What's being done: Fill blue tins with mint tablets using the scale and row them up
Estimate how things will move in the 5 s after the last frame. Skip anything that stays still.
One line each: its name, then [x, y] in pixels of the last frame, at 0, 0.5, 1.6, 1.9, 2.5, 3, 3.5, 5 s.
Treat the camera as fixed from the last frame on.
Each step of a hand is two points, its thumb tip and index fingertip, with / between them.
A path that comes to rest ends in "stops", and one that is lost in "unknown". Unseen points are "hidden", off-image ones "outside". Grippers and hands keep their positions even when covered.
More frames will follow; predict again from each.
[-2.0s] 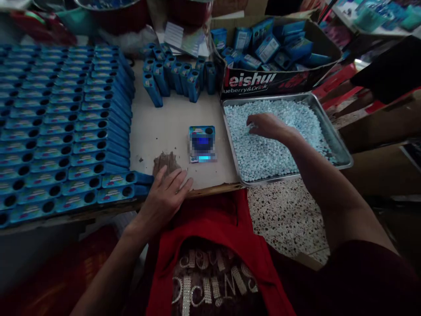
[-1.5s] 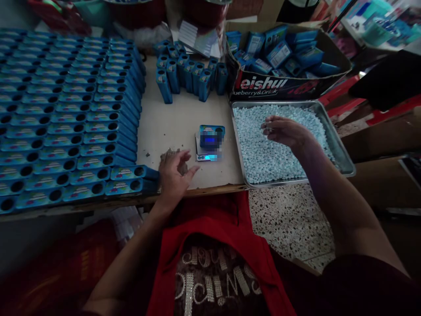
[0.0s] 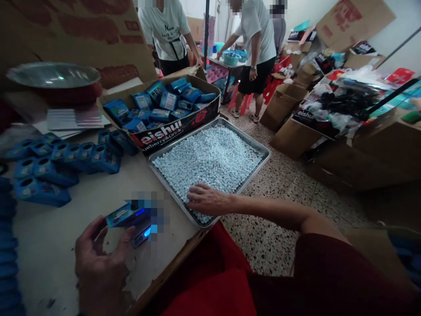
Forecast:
blue mint tin: [130, 218] [130, 214] [134, 210] [135, 209] [129, 212] [125, 217] [125, 217] [166, 184]
right hand: [192, 206]/[190, 205] [191, 173]/[188, 176] [192, 146]/[194, 146] [184, 139]/[190, 149] [190, 141]/[192, 148] [185, 138]/[186, 149] [189, 140]/[192, 148] [190, 134]/[182, 153]

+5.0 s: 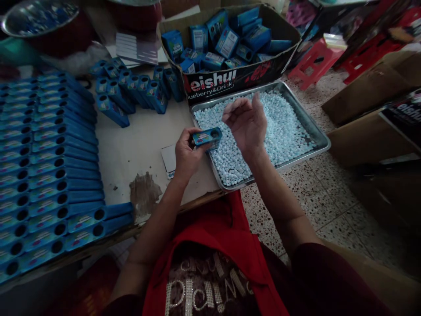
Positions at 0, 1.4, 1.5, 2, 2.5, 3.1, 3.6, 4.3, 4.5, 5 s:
blue mint tin: [207, 138] [172, 151] [171, 151] [168, 152] [168, 152] [168, 151] [183, 138] [183, 142] [189, 145] [188, 142]
handful of mint tablets: hidden [225, 131] [226, 135] [219, 136] [184, 130] [188, 121] hidden hidden hidden hidden
left hand: [215, 142]/[201, 133] [168, 156]/[170, 142] [168, 156]/[170, 141] [147, 168]/[123, 152] [150, 168]/[128, 152] [169, 157]/[148, 139] [181, 148]/[191, 139] [184, 148]/[193, 138] [182, 150]/[190, 138] [193, 143]/[182, 136]
right hand: [256, 84]/[235, 108] [218, 132]/[222, 127] [216, 134]/[223, 132] [214, 137]/[212, 133] [175, 133]/[181, 128] [184, 119]/[182, 120] [205, 127]/[201, 135] [200, 147]/[193, 139] [197, 145]/[192, 141] [198, 132]/[198, 136]

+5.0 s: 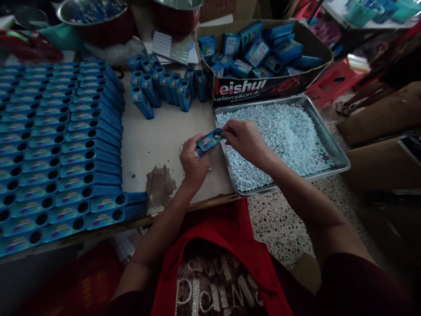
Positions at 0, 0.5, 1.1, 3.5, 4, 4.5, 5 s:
blue mint tin: [209, 142] [121, 163] [109, 188] stops
bunch of blue mint tins: [168, 84] [168, 84] [168, 84] [183, 104] stops
left hand: [214, 144]/[204, 136] [134, 168]/[124, 153] [126, 196]/[128, 178] [161, 74]/[163, 83] unknown
right hand: [222, 134]/[220, 138] [234, 136]/[232, 130] [160, 104]/[148, 97] [158, 93]/[162, 81] [169, 68]/[175, 73] [237, 144]/[239, 137] [250, 136]/[254, 141]

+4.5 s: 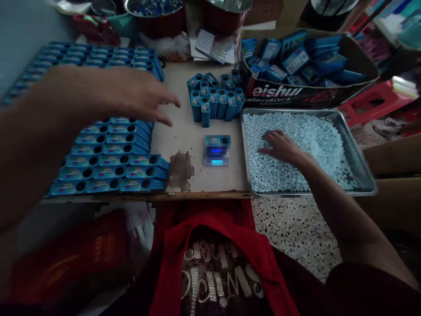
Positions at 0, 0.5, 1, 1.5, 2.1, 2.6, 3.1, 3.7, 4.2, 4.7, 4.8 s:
handful of mint tablets: hidden [279, 147] [279, 140] [239, 123] [233, 126] [242, 129] hidden hidden hidden hidden hidden
right hand: [259, 146]/[261, 140] [275, 140]/[279, 146] [274, 128]/[282, 133] [226, 102]/[222, 113] [226, 102]/[222, 114] [233, 123]/[238, 126] [226, 132]/[231, 132] [229, 139]/[233, 136] [228, 137]/[224, 139] [226, 142]/[221, 141] [225, 143]/[221, 139]

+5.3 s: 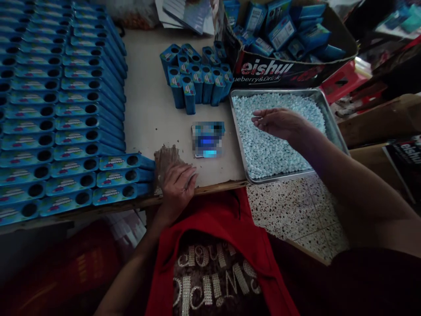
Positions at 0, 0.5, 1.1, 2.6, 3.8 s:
blue mint tin: [209, 133] [209, 133] [208, 132] [130, 150] [138, 152]
blue mint tin: [189, 97] [189, 97] [189, 97] [205, 129] [209, 131]
left hand: [194, 173]/[197, 170] [176, 165]/[175, 148] [205, 144]/[203, 120] [150, 164]/[151, 140] [156, 150]/[146, 122]
right hand: [250, 120]/[253, 115] [247, 128]/[248, 125] [214, 128]/[213, 126] [210, 129]/[214, 131] [283, 109]/[287, 118]

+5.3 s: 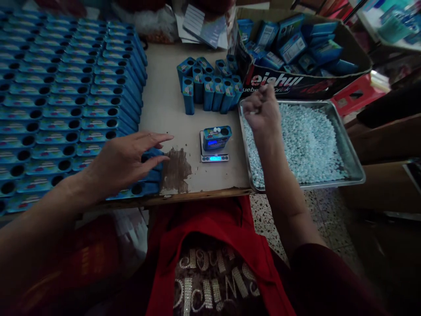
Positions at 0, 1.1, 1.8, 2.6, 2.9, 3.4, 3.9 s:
handful of mint tablets: [259, 101] [271, 127] [272, 131] [239, 126] [230, 126] [231, 123] hidden
left hand: [165, 152]/[174, 137] [190, 173]/[190, 171] [184, 181]/[184, 182] [198, 151]/[199, 144] [190, 167]/[192, 160] [194, 169]/[196, 161] [199, 149]/[198, 147]
right hand: [259, 69]/[250, 92] [267, 118]/[272, 116] [267, 120]/[272, 119] [227, 131]/[233, 132] [225, 134]/[220, 132] [225, 132]/[224, 129] [227, 122]/[235, 116]

